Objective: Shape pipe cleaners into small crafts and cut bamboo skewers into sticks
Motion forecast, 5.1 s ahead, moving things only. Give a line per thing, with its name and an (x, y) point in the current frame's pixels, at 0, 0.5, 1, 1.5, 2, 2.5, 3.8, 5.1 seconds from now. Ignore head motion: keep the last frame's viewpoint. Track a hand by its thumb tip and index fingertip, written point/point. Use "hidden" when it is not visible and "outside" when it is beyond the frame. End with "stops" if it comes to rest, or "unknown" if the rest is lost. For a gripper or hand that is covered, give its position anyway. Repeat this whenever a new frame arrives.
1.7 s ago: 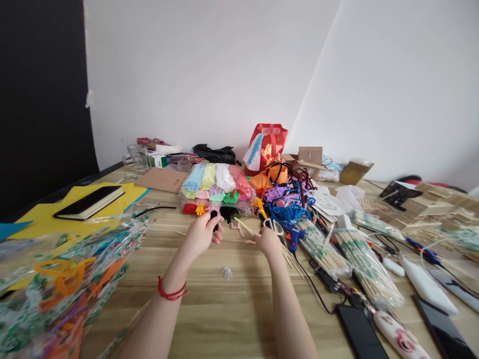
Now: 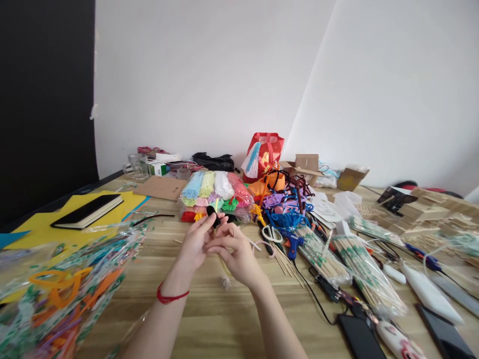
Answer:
black pipe cleaner craft: (213, 216) (209, 215) (211, 218) (215, 224) (219, 223) (220, 222) (207, 216) (197, 214)
yellow pipe cleaner: (216, 235) (210, 239) (225, 222) (217, 234) (225, 233) (223, 242) (214, 234) (210, 233)
left hand: (217, 215)/(221, 214) (211, 215)/(217, 212) (216, 219)/(219, 219) (219, 226)/(226, 226) (224, 226)/(229, 224) (224, 223)/(228, 222) (209, 216)/(210, 218) (197, 216)/(201, 209)
right hand: (213, 246)/(206, 250) (212, 249)/(199, 253) (229, 228)/(222, 230) (224, 234)/(221, 241) (227, 231)/(222, 244) (223, 235)/(218, 247) (227, 236)/(221, 254) (222, 251)/(214, 255)

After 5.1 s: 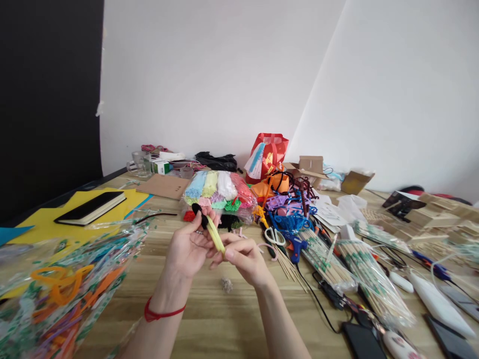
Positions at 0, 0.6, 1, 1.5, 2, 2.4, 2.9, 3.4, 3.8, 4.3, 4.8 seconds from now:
black pipe cleaner craft: (201, 214) (206, 215) (211, 216) (214, 217) (206, 215) (203, 213) (213, 215) (220, 221) (220, 224) (219, 226) (226, 230)
yellow pipe cleaner: (214, 234) (217, 232) (227, 234) (229, 236) (218, 231) (220, 233) (227, 240) (234, 232) (235, 227) (232, 226) (231, 229)
left hand: (201, 216)/(205, 210) (207, 217)/(209, 212) (212, 218)/(214, 211) (216, 219)/(219, 213) (210, 216)/(212, 213) (207, 215)/(209, 214) (215, 220)/(220, 215) (223, 221)/(227, 221) (227, 226)/(229, 225) (225, 230)/(226, 229) (231, 231)/(232, 232)
right hand: (227, 254)/(218, 258) (224, 245)/(223, 253) (236, 239)/(243, 252) (234, 235)/(233, 234) (226, 241)/(223, 239) (226, 243)/(224, 235) (225, 245)/(222, 239) (234, 236)/(229, 243) (239, 228)/(234, 218) (230, 234)/(234, 234) (229, 236)/(234, 239)

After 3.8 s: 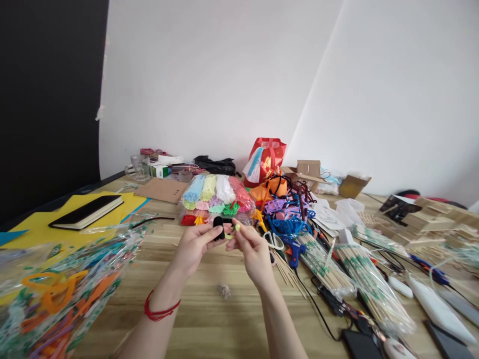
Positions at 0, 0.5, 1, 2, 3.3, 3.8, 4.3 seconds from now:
black pipe cleaner craft: (219, 228) (217, 231) (224, 234) (219, 231) (225, 226) (222, 227) (230, 242)
left hand: (225, 230)/(227, 230) (223, 235)/(224, 234) (230, 236)/(230, 237) (224, 230)/(225, 231) (229, 230)/(231, 231) (230, 228)/(232, 228) (235, 236)/(239, 239)
right hand: (237, 233)/(232, 222) (228, 238)/(232, 239) (227, 241)/(232, 244) (223, 243)/(227, 260) (233, 231)/(235, 235) (228, 236)/(227, 236) (229, 243)/(225, 250)

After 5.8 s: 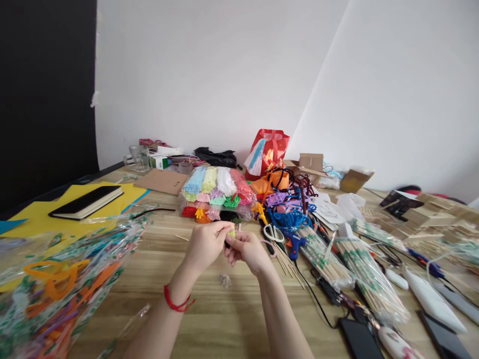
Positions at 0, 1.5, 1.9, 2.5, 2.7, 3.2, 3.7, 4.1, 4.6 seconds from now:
black pipe cleaner craft: (228, 240) (237, 241) (245, 270) (249, 278) (248, 276) (248, 276) (254, 273) (246, 276) (223, 276)
yellow pipe cleaner: hidden (238, 234) (243, 263) (252, 274) (252, 273) (249, 273) (252, 274) (242, 276) (218, 276)
small crumpled clear plastic piece: (225, 280) (225, 280) (225, 280) (225, 280) (225, 280) (225, 280) (225, 280) (225, 280) (214, 279)
left hand: (230, 228)/(234, 227) (218, 221)/(218, 225) (203, 280)/(194, 301) (202, 295)/(192, 314) (202, 297)/(192, 315) (201, 297)/(191, 314) (199, 296)/(191, 311) (208, 311)/(195, 335) outside
right hand: (224, 236)/(227, 250) (244, 233)/(243, 242) (252, 260)/(249, 270) (258, 283)/(253, 288) (258, 287)/(250, 276) (254, 280)/(250, 277) (258, 281)/(255, 283) (249, 290)/(242, 290) (223, 289)/(217, 289)

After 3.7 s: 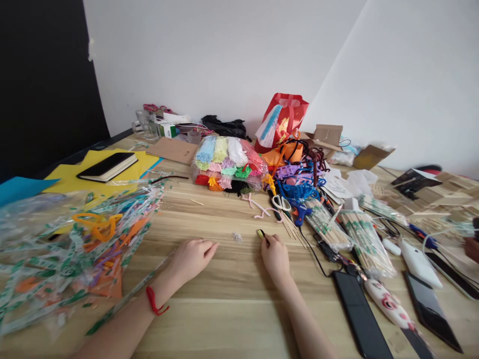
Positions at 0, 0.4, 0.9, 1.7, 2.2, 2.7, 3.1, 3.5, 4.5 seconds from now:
black pipe cleaner craft: (262, 233) (255, 235) (235, 233) (232, 231) (241, 223) (224, 218) (214, 222) (213, 212) (273, 220)
yellow pipe cleaner: (260, 233) (251, 235) (231, 233) (228, 231) (238, 224) (222, 219) (211, 224) (211, 214) (270, 221)
small crumpled clear plastic piece: (237, 237) (237, 237) (228, 235) (221, 233) (216, 235) stops
left hand: (217, 246)/(211, 256) (226, 256)/(216, 271) (232, 285)/(224, 297) unknown
right hand: (266, 239)/(262, 241) (257, 246)/(251, 245) (235, 243)/(230, 243) (236, 241)/(230, 242) (243, 233)/(239, 233) (231, 225)/(226, 228) (224, 225)/(220, 227) (222, 216)/(219, 217) (273, 228)/(270, 230)

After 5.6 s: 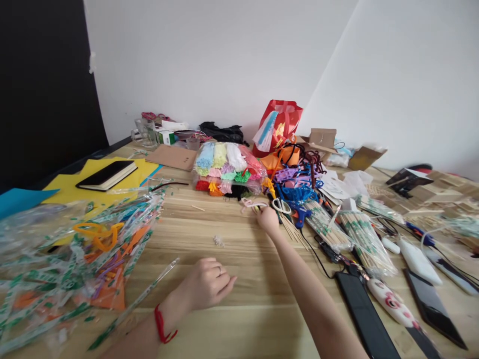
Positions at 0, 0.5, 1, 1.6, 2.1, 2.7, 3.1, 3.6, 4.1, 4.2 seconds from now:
black pipe cleaner craft: (260, 208) (284, 229) (281, 230) (260, 220) (251, 214) (257, 217) (243, 221) (262, 210) (254, 226) (253, 220)
yellow pipe cleaner: (257, 210) (280, 230) (277, 231) (257, 222) (247, 215) (254, 217) (240, 221) (259, 209) (251, 227) (250, 220)
bent pink pipe cleaner: (256, 204) (257, 206) (257, 206) (257, 206) (257, 206) (257, 206) (257, 206) (255, 205) (251, 221) (250, 216)
right hand: (258, 211)/(257, 215) (286, 233)/(283, 234) (280, 239)/(277, 237) (260, 228)/(257, 226) (250, 219)/(250, 221) (258, 223)/(254, 224) (247, 229)/(241, 230) (265, 214)/(261, 214) (258, 233)/(253, 233) (257, 226)/(253, 227)

